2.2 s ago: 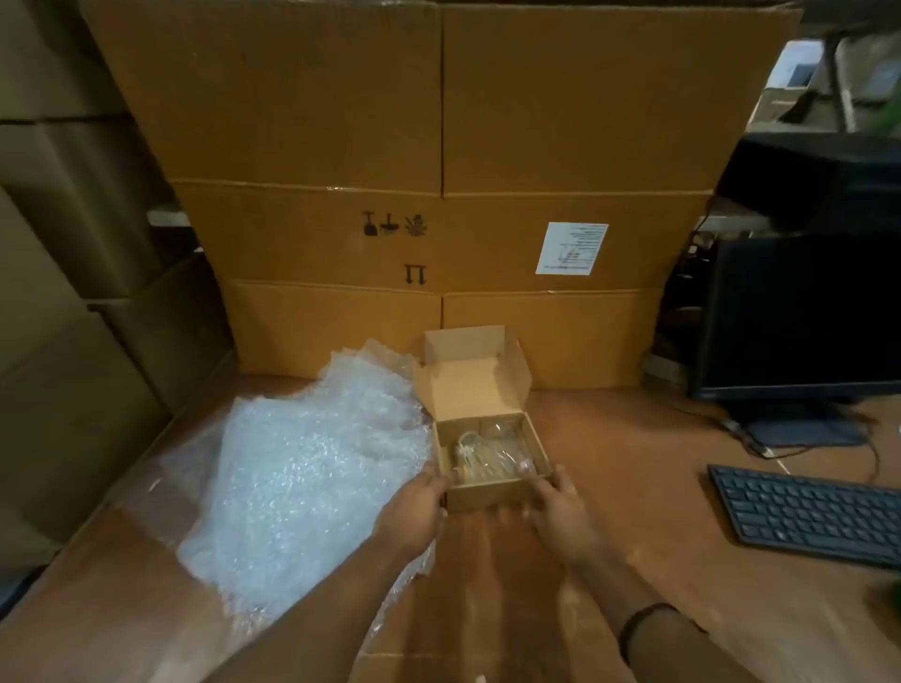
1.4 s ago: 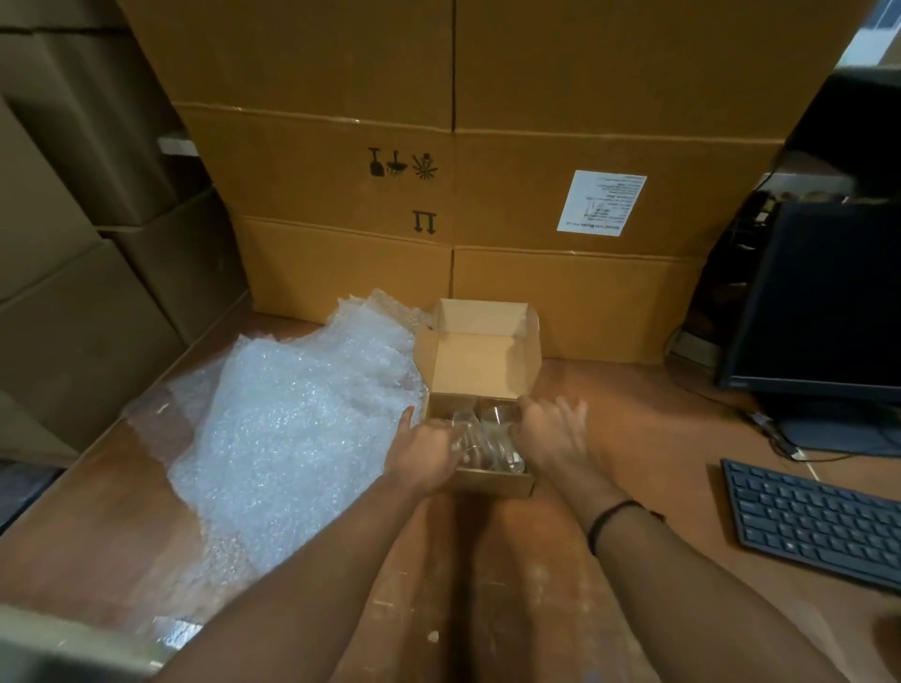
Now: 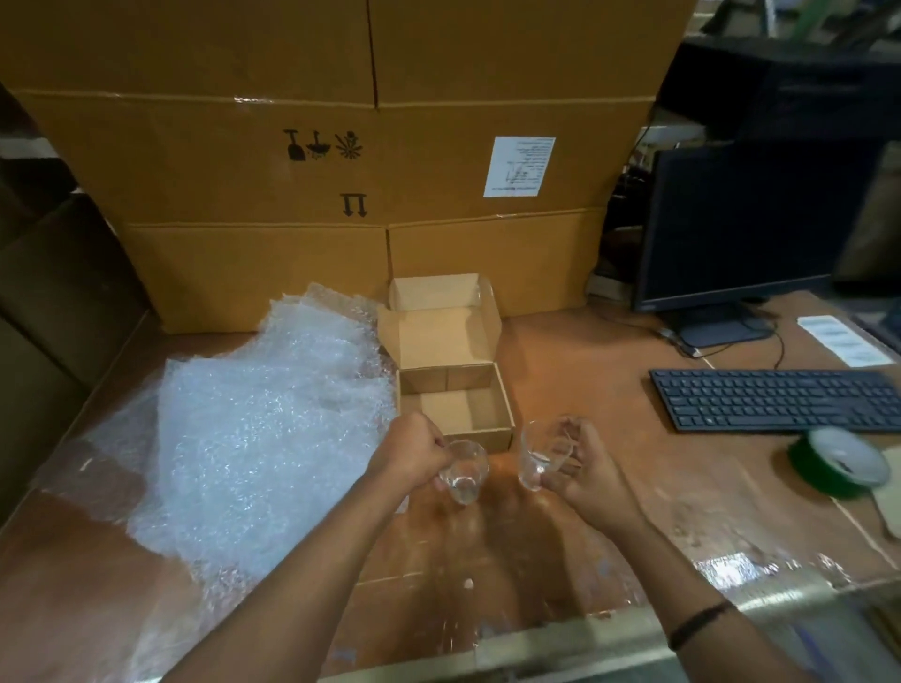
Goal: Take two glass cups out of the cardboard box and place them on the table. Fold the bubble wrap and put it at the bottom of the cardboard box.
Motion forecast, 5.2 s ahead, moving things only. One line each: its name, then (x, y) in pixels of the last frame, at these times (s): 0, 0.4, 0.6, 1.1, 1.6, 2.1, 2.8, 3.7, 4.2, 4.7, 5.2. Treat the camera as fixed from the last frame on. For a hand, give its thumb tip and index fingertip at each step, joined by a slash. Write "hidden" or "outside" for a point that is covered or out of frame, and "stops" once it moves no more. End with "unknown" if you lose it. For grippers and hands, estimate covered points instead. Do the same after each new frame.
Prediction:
clear glass cup: (463, 472) (467, 477) (469, 477) (509, 465) (555, 439) stops
clear glass cup with sticker: (543, 453) (533, 470) (533, 468) (588, 464) (606, 436) stops
long bubble wrap sheet: hidden hidden hidden hidden hidden hidden hidden (291, 454) (331, 452) (400, 477) (461, 516)
left hand: (447, 456)/(446, 466) (456, 456)/(457, 464) (467, 460)/(458, 446) (523, 497)/(503, 451) (574, 467)/(549, 428) (495, 468)/(489, 446) (372, 458)/(369, 426) (258, 406)/(276, 399) (289, 429)/(288, 415) (289, 409)/(280, 420) (358, 496)/(338, 508)
right hand: (535, 478)/(552, 427) (518, 496)/(540, 437) (518, 495)/(540, 434) (574, 487)/(597, 447) (598, 455)/(616, 419) (633, 426)/(655, 382) (440, 460)/(436, 414) (327, 469)/(355, 407) (393, 481)/(382, 465) (497, 526)/(509, 495) (572, 520)/(597, 472)

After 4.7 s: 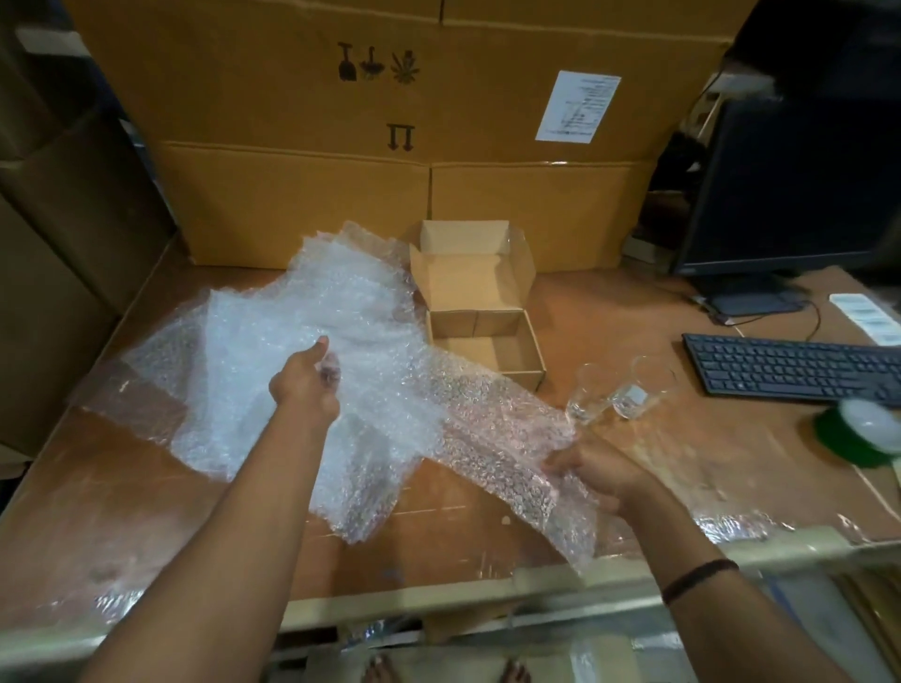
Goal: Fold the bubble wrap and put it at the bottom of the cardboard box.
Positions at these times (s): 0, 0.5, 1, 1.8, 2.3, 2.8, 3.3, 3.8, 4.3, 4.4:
long bubble wrap sheet: (443, 415) (500, 457) (515, 466) (562, 470) (569, 478) (602, 486) (566, 495) (555, 490) (544, 482) (533, 477)
left hand: (334, 342)/(326, 352) (400, 432)/(382, 441) (398, 414)/(387, 422) (518, 477)/(525, 456) (476, 438)/(468, 423) (549, 459)/(526, 427) (509, 458)/(507, 445) (519, 468)/(492, 414) (515, 440)/(490, 399) (518, 453)/(479, 395)
right hand: (538, 467)/(547, 441) (608, 467)/(634, 424) (495, 477)/(508, 430) (575, 412)/(542, 432) (577, 453)/(574, 458) (654, 450)/(653, 456) (625, 472)/(633, 478) (620, 496)/(629, 488) (594, 479)/(604, 469) (582, 466)/(602, 449)

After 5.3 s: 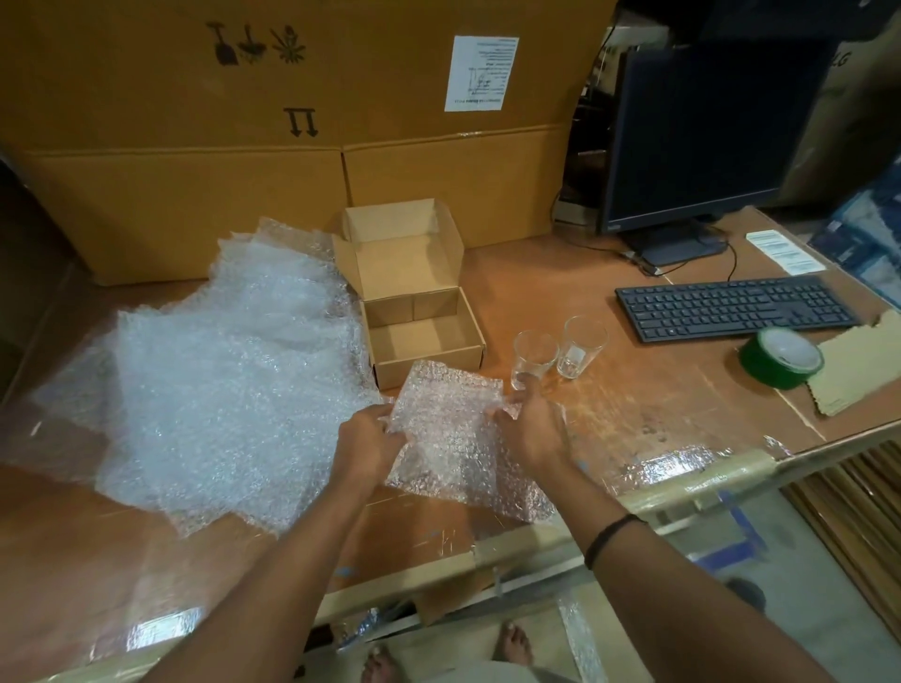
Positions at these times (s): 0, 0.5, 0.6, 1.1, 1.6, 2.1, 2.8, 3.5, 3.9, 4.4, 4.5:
long bubble wrap sheet: (460, 439) (473, 447) (481, 447) (497, 449) (502, 450) (452, 460) (457, 461) (440, 393) (417, 332) (422, 315) (421, 316)
left hand: (407, 433)/(393, 409) (408, 429)/(387, 376) (435, 448)/(429, 389) (447, 485)/(460, 429) (458, 495)/(465, 432) (410, 463)/(411, 432) (398, 479)/(429, 464) (371, 366)/(379, 362) (376, 324)/(354, 304) (385, 313)/(382, 303) (385, 316)/(384, 304)
right hand: (499, 411)/(516, 374) (544, 439)/(563, 419) (548, 453)/(582, 444) (573, 445)/(586, 417) (590, 452)/(576, 383) (445, 469)/(451, 393) (517, 472)/(481, 447) (485, 403)/(481, 396) (466, 326)/(483, 279) (457, 320)/(443, 294) (456, 327)/(442, 300)

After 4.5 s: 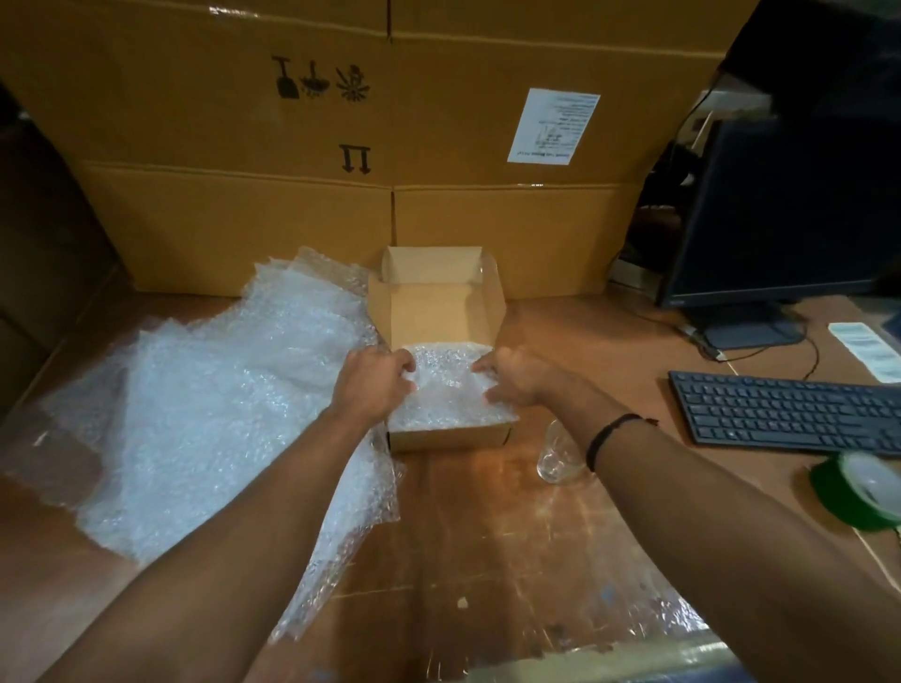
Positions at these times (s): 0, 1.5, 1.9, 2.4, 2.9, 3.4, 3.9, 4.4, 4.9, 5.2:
long bubble wrap sheet: (448, 386) (450, 406) (447, 405) (448, 397) stops
short bubble wrap sheet: hidden hidden hidden hidden hidden (327, 455) (347, 454) (349, 446) (366, 438) (391, 462)
left hand: (410, 374)/(411, 360) (426, 417)/(418, 388) (408, 421)/(400, 389) (309, 421)/(292, 406) (227, 453)/(229, 445) (362, 570)/(385, 550) (302, 513)/(283, 477) (246, 503)/(277, 494) (231, 473)/(273, 467) (278, 441)/(272, 435)
right hand: (486, 398)/(474, 362) (479, 429)/(464, 382) (494, 409)/(485, 399) (432, 424)/(431, 399) (434, 512)/(437, 486) (420, 477)/(422, 471) (398, 478)/(430, 453) (412, 454)/(443, 443) (425, 459)/(428, 405) (457, 455)/(456, 465)

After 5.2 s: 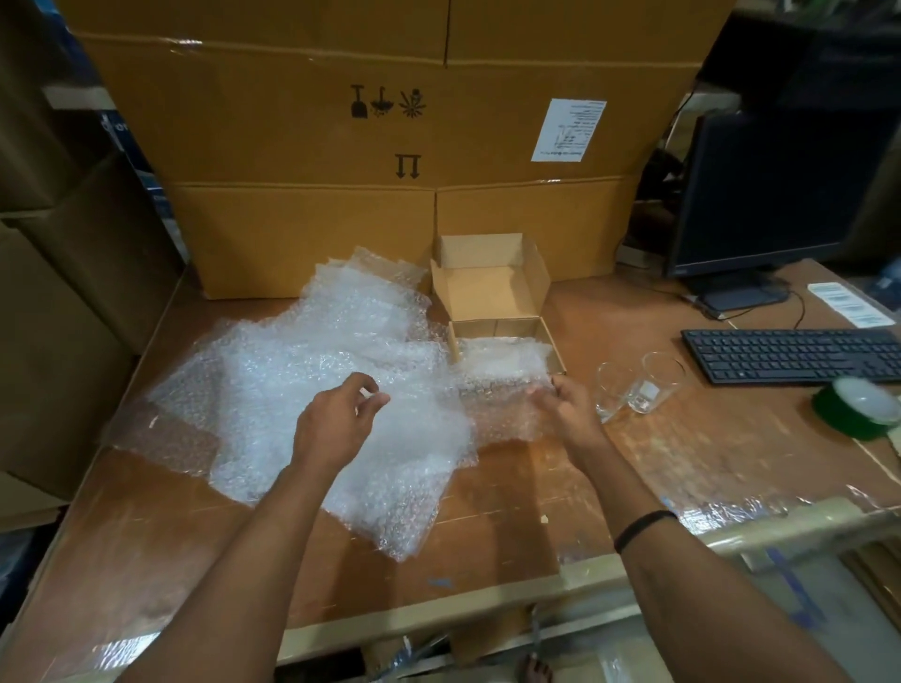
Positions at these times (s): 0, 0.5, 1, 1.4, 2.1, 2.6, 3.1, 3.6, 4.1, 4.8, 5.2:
short bubble wrap sheet: (472, 406) (567, 482) (592, 488) (597, 479) (631, 459) (598, 472) (595, 476) (613, 463) (613, 465) (603, 481) (556, 415)
left hand: (382, 391)/(372, 390) (472, 433)/(472, 413) (484, 438)/(495, 434) (488, 449)/(493, 454) (560, 409)/(567, 403) (520, 407)/(526, 401) (528, 433)/(536, 434) (548, 434)/(549, 399) (572, 465)/(571, 415) (563, 460)/(559, 445) (501, 401)/(483, 385)
right hand: (527, 394)/(528, 400) (655, 455)/(660, 447) (585, 492)/(578, 459) (576, 490)/(571, 449) (583, 481)/(581, 470) (579, 477)/(597, 456) (557, 462)/(576, 433) (635, 436)/(636, 439) (642, 457)/(646, 434) (622, 483)/(639, 474) (585, 425)/(614, 413)

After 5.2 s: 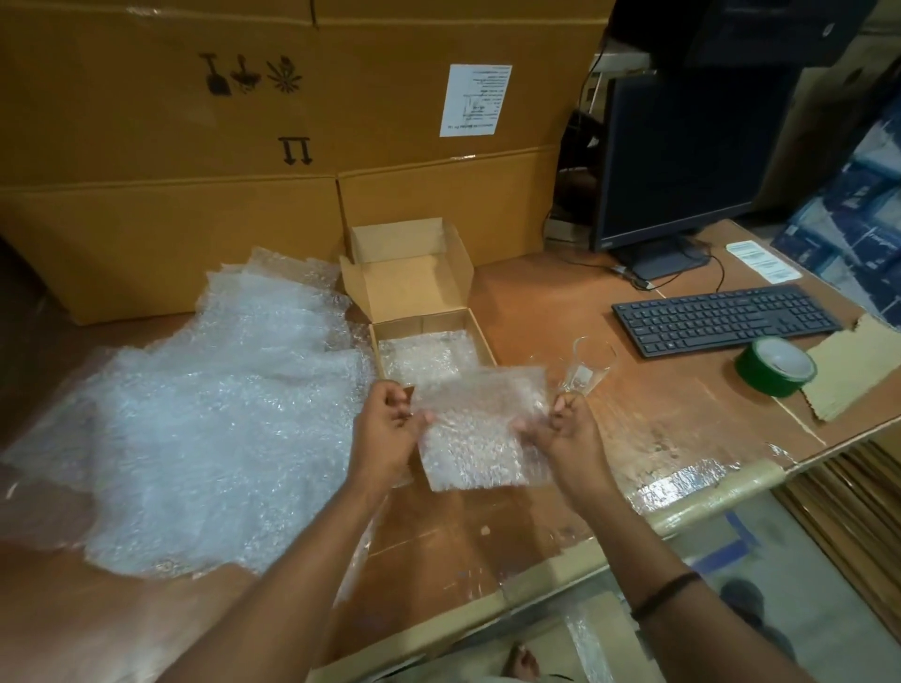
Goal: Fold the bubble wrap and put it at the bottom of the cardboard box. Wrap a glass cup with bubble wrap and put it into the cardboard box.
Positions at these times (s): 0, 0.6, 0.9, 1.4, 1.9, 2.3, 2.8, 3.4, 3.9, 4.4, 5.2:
short bubble wrap sheet: (483, 427) (429, 347) (436, 344) (434, 350) (436, 356) (434, 357) (436, 359) (430, 352) stops
left hand: (428, 413)/(405, 400) (385, 348)/(385, 332) (410, 360)/(396, 338) (409, 354)/(409, 335) (398, 350)/(415, 336) (402, 367)/(411, 341) (395, 371)/(396, 354) (358, 411)/(336, 388) (306, 468)/(294, 436) (322, 453)/(318, 421) (557, 396)/(532, 360)
right hand: (517, 428)/(545, 412) (468, 353)/(456, 318) (465, 354)/(463, 326) (459, 351)/(440, 321) (463, 348)/(431, 324) (467, 357)/(433, 333) (478, 355)/(463, 336) (433, 366)/(432, 332) (439, 459)/(441, 430) (445, 457)/(448, 424) (572, 378)/(604, 326)

